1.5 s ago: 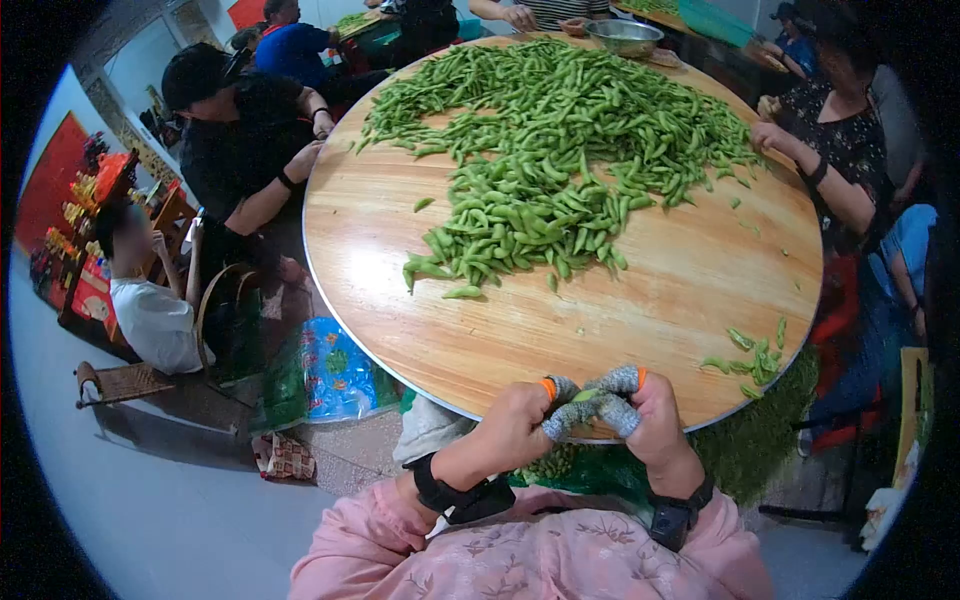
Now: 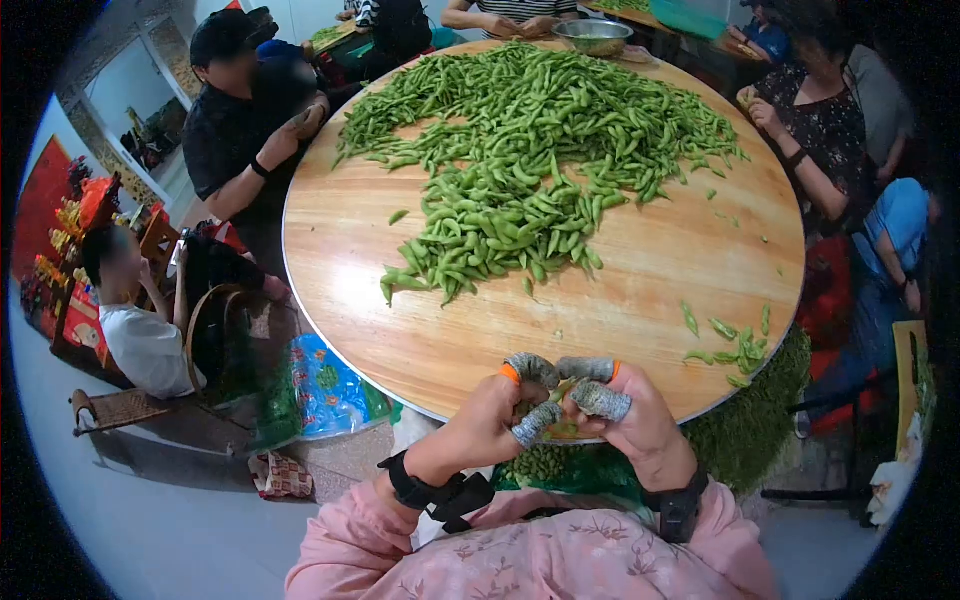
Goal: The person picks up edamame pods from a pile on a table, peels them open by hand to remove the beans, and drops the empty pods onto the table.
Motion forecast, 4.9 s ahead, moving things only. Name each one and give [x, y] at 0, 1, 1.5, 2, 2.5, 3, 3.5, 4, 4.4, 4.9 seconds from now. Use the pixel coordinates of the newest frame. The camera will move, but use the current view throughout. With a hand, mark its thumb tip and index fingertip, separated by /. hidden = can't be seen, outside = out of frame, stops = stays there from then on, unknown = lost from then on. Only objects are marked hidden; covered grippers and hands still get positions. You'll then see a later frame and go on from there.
green edamame pod: [561, 391] [567, 400] [568, 396] [573, 397] [564, 400] [559, 410] [680, 330] hidden hidden hidden
green edamame pod: [408, 282] [408, 282] [408, 282] [408, 282] [408, 282] [408, 282] [414, 288] [421, 296] [541, 376] [558, 382]
left hand: [550, 416]/[552, 388] [535, 428]/[555, 404] [549, 424]/[547, 409] [531, 438]/[537, 418] [558, 421]/[560, 410] [553, 422]/[556, 421] [421, 309]/[409, 289] [432, 315]/[425, 318] [533, 378]/[538, 386] [543, 395]/[548, 396]
right hand: [585, 392]/[568, 378] [588, 398]/[582, 384] [593, 406]/[581, 404] [583, 403]/[576, 400] [576, 411]/[570, 404] [566, 421]/[561, 416] [692, 345]/[694, 321] [611, 391]/[607, 372] [568, 391]/[557, 379] [567, 393]/[559, 396]

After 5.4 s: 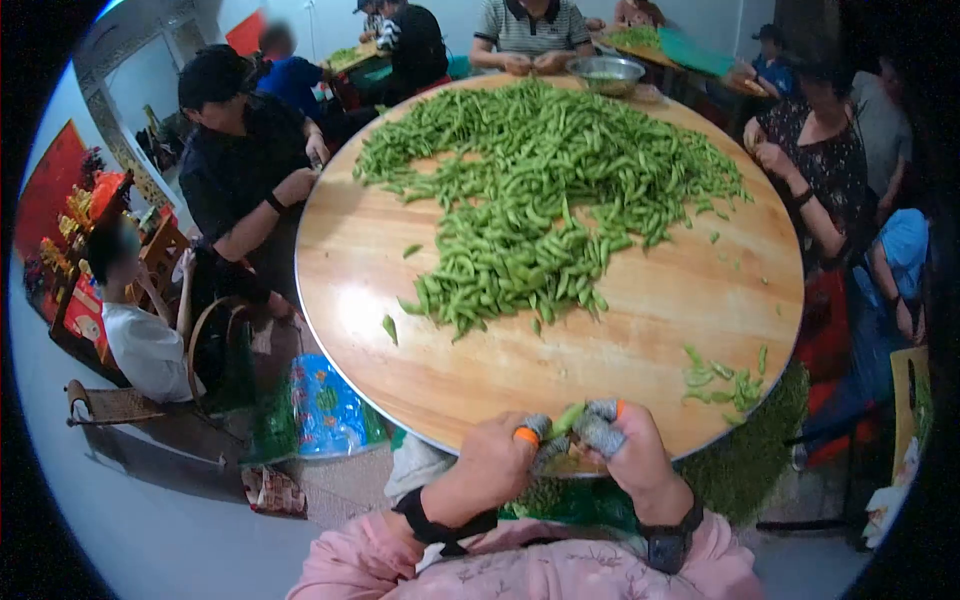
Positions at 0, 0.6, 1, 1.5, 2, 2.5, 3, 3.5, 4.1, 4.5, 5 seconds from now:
green edamame pod: [567, 420] [562, 427] [562, 436] [568, 431] [708, 352] [688, 353] stops
green edamame pod: [390, 327] [390, 327] [390, 327] [390, 327] [386, 333] [527, 415] [553, 423] [557, 431] [566, 431] [569, 430] [607, 403]
left hand: [544, 450]/[539, 429] [562, 436]/[557, 431] [552, 440]/[552, 447] [547, 452]/[561, 433] [371, 337]/[376, 325] [516, 428]/[515, 421] [546, 433]/[550, 433] [550, 448]/[547, 449] [538, 457]/[549, 430] [548, 445]/[553, 434] [490, 422]/[505, 404]
right hand: [579, 425]/[570, 430] [576, 434]/[569, 426] [568, 445]/[562, 438] [582, 439]/[577, 430] [728, 385]/[733, 371] [565, 431]/[557, 412] [569, 435]/[561, 430] [569, 446]/[559, 442] [575, 438]/[569, 440] [578, 443]/[574, 438] [618, 408]/[617, 396]

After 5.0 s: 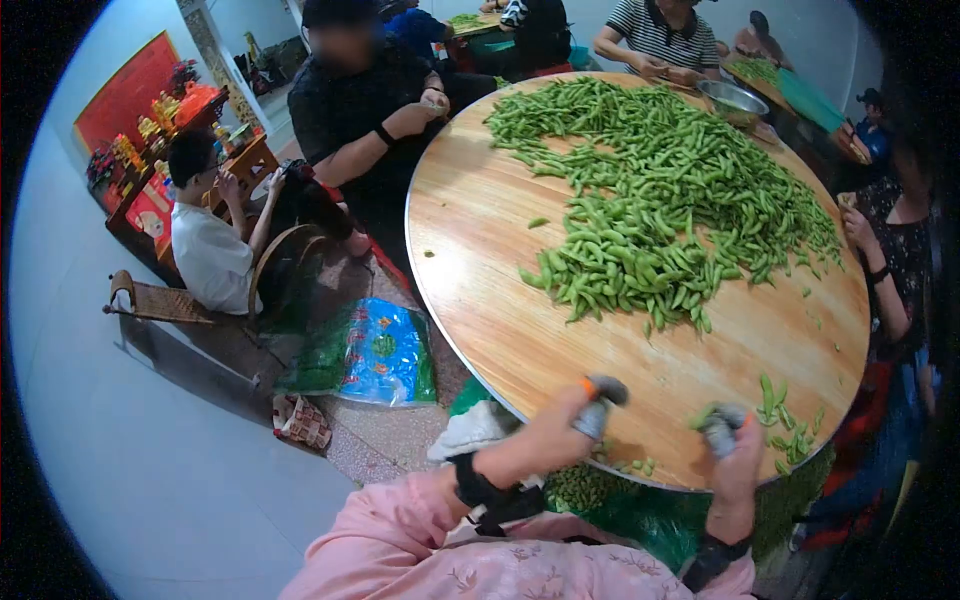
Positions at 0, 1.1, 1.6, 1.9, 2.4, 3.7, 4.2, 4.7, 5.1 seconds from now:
green edamame pod: [702, 418] [824, 465] hidden hidden hidden hidden hidden hidden hidden
green edamame pod: hidden hidden hidden hidden hidden [683, 430] [678, 442] [675, 451] [662, 446]
small green bean: [429, 253] [429, 253] [487, 271] hidden hidden hidden hidden hidden hidden
left hand: [597, 411]/[616, 397] [640, 470]/[645, 450] [499, 276]/[488, 252] [563, 380]/[565, 338] [625, 473]/[657, 427] [653, 442]/[667, 422] [647, 454]/[660, 432] [640, 461]/[657, 441] [649, 463]/[646, 457]
right hand: [709, 426]/[710, 414] [822, 476]/[826, 470] [799, 501]/[803, 494] [800, 492]/[802, 486] [807, 487]/[813, 481] [707, 453]/[710, 414] [703, 456]/[693, 441] [701, 458]/[688, 446] [679, 455]/[676, 446]

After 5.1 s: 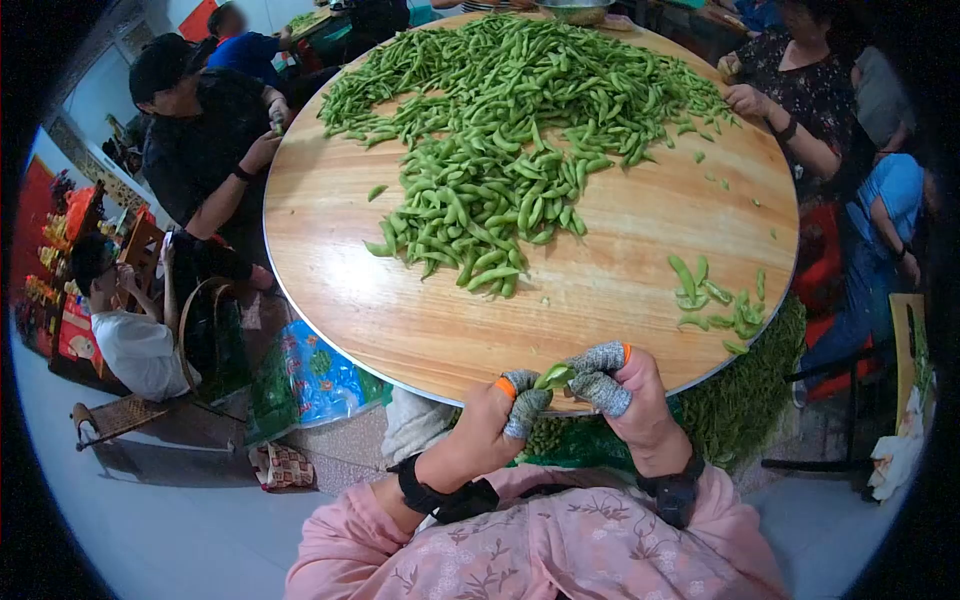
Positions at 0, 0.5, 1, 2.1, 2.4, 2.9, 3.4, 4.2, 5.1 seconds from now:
green edamame pod: [554, 376] [560, 365] [533, 341] [566, 377] [569, 374] [566, 376] [554, 380] [545, 391] [751, 351]
left hand: [546, 400]/[543, 393] [536, 372]/[549, 383] [528, 359]/[547, 342] [531, 407]/[546, 365] [533, 408]/[549, 365] [533, 409]/[545, 379] [544, 382]/[544, 400] [535, 403]/[545, 397] [475, 309]/[472, 289]
right hand: [576, 382]/[568, 373] [577, 371]/[570, 361] [578, 382]/[568, 348] [583, 385]/[571, 376] [593, 382]/[575, 373] [579, 382]/[569, 375] [573, 384]/[564, 376] [562, 395]/[550, 390] [780, 354]/[793, 321]

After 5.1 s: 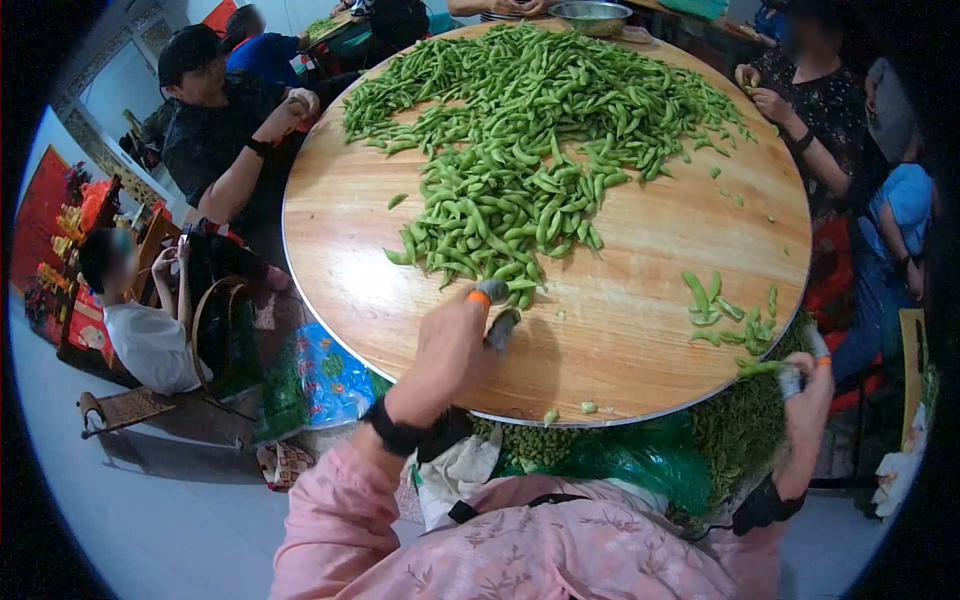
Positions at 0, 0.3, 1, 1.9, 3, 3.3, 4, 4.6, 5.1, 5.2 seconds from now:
green edamame pod: [514, 285] [512, 286] [540, 335] [579, 379] [576, 379] [559, 389] [564, 381] [563, 378] [694, 332] [715, 324]
left hand: [493, 320]/[490, 300] [481, 308]/[482, 297] [518, 354]/[527, 339] [550, 408]/[556, 394] [549, 385]/[555, 390] [539, 360]/[552, 378] [553, 385]/[557, 388] [554, 391]/[560, 369] [511, 331]/[507, 317] [482, 302]/[469, 295]
right hand: [789, 370]/[803, 338] [787, 369]/[790, 352] [598, 375]/[592, 359] [597, 375]/[591, 364] [579, 395]/[567, 382] [586, 399]/[570, 378] [579, 400]/[568, 391] [583, 391]/[569, 382] [717, 344]/[716, 327] [773, 334]/[779, 317]

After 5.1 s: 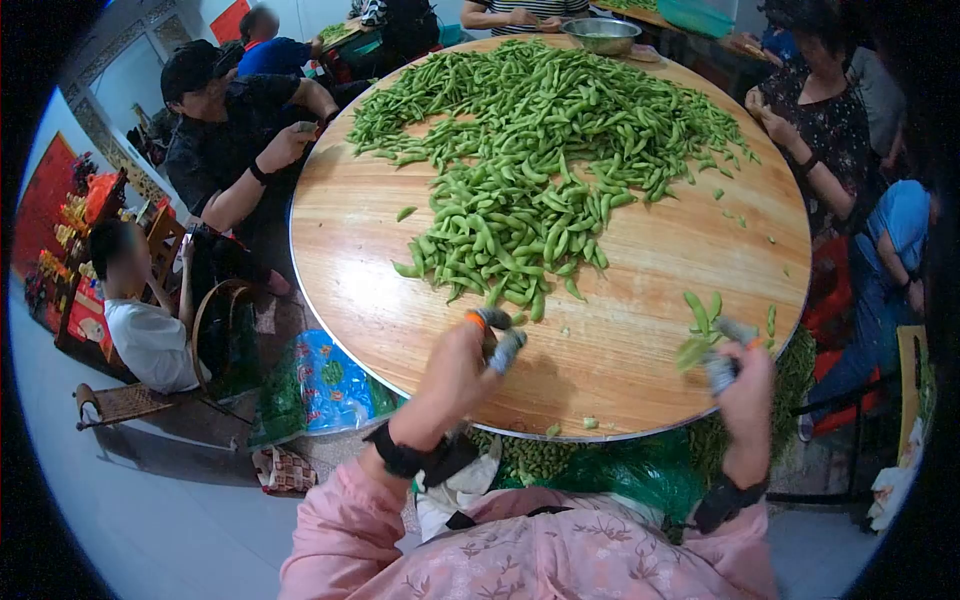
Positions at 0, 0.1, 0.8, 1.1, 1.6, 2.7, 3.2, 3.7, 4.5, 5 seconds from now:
green edamame pod: [694, 351] [715, 343] hidden hidden hidden hidden hidden hidden hidden hidden
green edamame pod: [497, 294] [497, 294] [574, 396] [576, 407] [579, 399] [570, 406] [570, 394] hidden hidden hidden
green edamame pod: [518, 319] [518, 319] [518, 319] [518, 319] [518, 319] [518, 319] [518, 319] [518, 319] [553, 393] [553, 412]
left hand: [518, 346]/[514, 333] [490, 318]/[476, 310] [553, 413]/[564, 408] [544, 432]/[555, 423] [563, 428]/[561, 415] [567, 415]/[562, 423] [519, 414]/[542, 391] [534, 418]/[544, 394] [546, 390]/[549, 367] [548, 429]/[543, 403]
right hand: [716, 362]/[715, 347] [771, 354]/[777, 337] [597, 403]/[584, 391] [596, 408]/[581, 407] [594, 397]/[585, 396] [581, 411]/[571, 404] [589, 393]/[583, 386] [780, 360]/[787, 343] [587, 392]/[572, 384] [581, 412]/[564, 408]

